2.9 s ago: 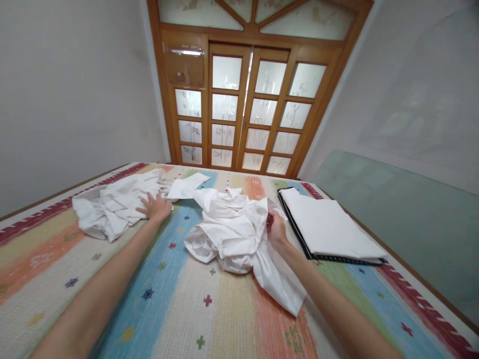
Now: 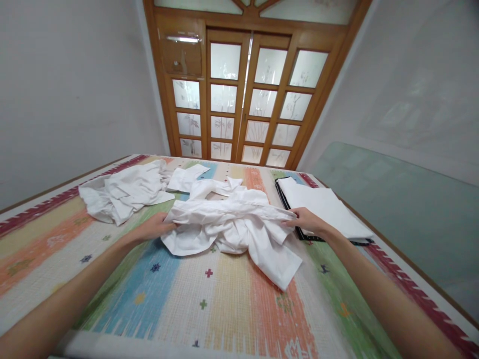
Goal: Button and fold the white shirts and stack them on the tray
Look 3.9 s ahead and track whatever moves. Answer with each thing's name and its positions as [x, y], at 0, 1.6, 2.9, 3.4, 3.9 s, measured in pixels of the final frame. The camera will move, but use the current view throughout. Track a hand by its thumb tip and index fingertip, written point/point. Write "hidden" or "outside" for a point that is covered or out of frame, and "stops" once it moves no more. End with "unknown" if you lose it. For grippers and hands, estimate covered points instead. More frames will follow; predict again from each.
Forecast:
white long-sleeved shirt: [234, 221] [217, 243] [219, 234] [222, 234] [223, 232]
right hand: [282, 226]/[284, 225] [220, 212]/[220, 201] [223, 185]/[219, 186] [227, 189]/[227, 186] [231, 191]/[227, 192]

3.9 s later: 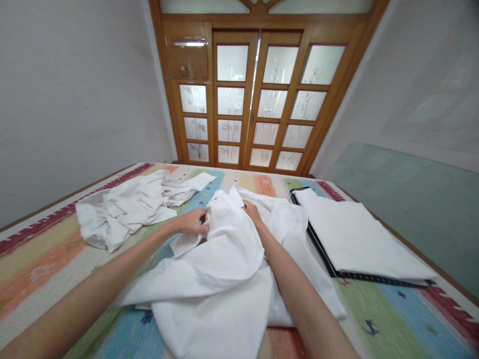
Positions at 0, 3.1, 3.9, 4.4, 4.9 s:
left hand: [211, 232]/[210, 226] [230, 196]/[225, 198] [198, 220]/[206, 206] [209, 182]/[202, 189] [165, 175]/[150, 174]
right hand: [241, 206]/[236, 207] [246, 198]/[245, 209] [248, 200]/[244, 206] [246, 202]/[243, 206] [247, 206]/[244, 207]

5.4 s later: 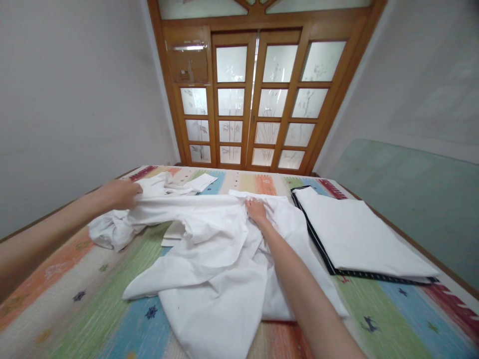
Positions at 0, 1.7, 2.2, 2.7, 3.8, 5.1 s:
right hand: [248, 202]/[247, 204] [289, 191]/[284, 193] [273, 212]/[271, 208] [237, 221]/[236, 209] [260, 219]/[260, 215] [313, 174]/[325, 180]

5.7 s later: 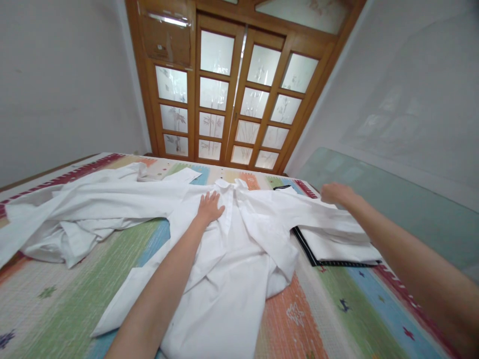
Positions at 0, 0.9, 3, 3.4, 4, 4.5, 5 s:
white long-sleeved shirt: [228, 254] [226, 246] [231, 243] [224, 244] [226, 243] stops
right hand: [315, 199]/[314, 198] [237, 197]/[234, 194] [244, 199]/[235, 196] [247, 199]/[238, 196] [241, 199]/[239, 198] [245, 196]/[243, 201] [243, 198]/[239, 202]

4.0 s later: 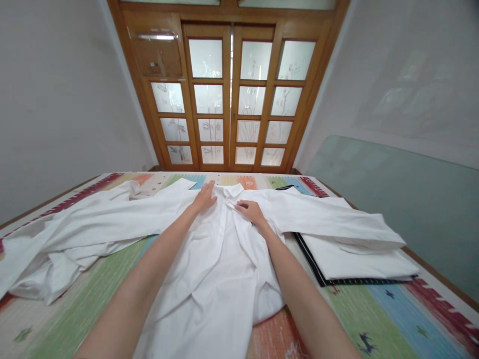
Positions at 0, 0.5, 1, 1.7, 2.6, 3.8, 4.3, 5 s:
white long-sleeved shirt: [223, 257] [224, 257] [225, 258] [218, 263] [211, 283] [223, 306] [225, 316] outside
left hand: [215, 198]/[214, 182] [217, 200]/[219, 197] [222, 204]/[223, 195] [178, 243]/[183, 232] [104, 343]/[118, 327] [86, 356]/[103, 335] outside/[74, 354] outside/[7, 333]
right hand: [236, 207]/[234, 206] [241, 203]/[239, 209] [239, 207]/[234, 211] [254, 216]/[244, 216] [290, 283]/[302, 281] outside/[328, 335] outside/[375, 331] outside

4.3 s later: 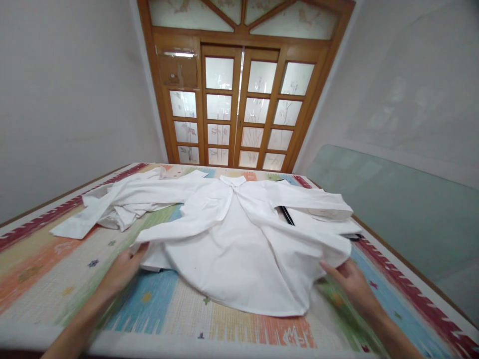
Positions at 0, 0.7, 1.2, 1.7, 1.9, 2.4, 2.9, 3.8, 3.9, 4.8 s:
white long-sleeved shirt: [234, 231] [235, 237] [233, 241] [234, 242] [236, 244] [237, 243] [235, 243] [234, 242] [234, 244] [233, 246]
left hand: [152, 239]/[149, 246] [134, 220]/[130, 219] [139, 275]/[139, 263] [124, 255]/[115, 251] [122, 278]/[121, 282] [127, 286]/[138, 275] [122, 291]/[135, 278] [129, 300]/[147, 284] [128, 302]/[147, 286] [116, 303]/[136, 288]
right hand: [322, 258]/[320, 249] [354, 248]/[358, 254] [319, 293]/[317, 274] [363, 264]/[358, 257] [348, 265]/[351, 260] [356, 267]/[375, 260] [201, 323]/[197, 307] [235, 336]/[239, 327] [228, 308]/[235, 304] [226, 204]/[227, 206]

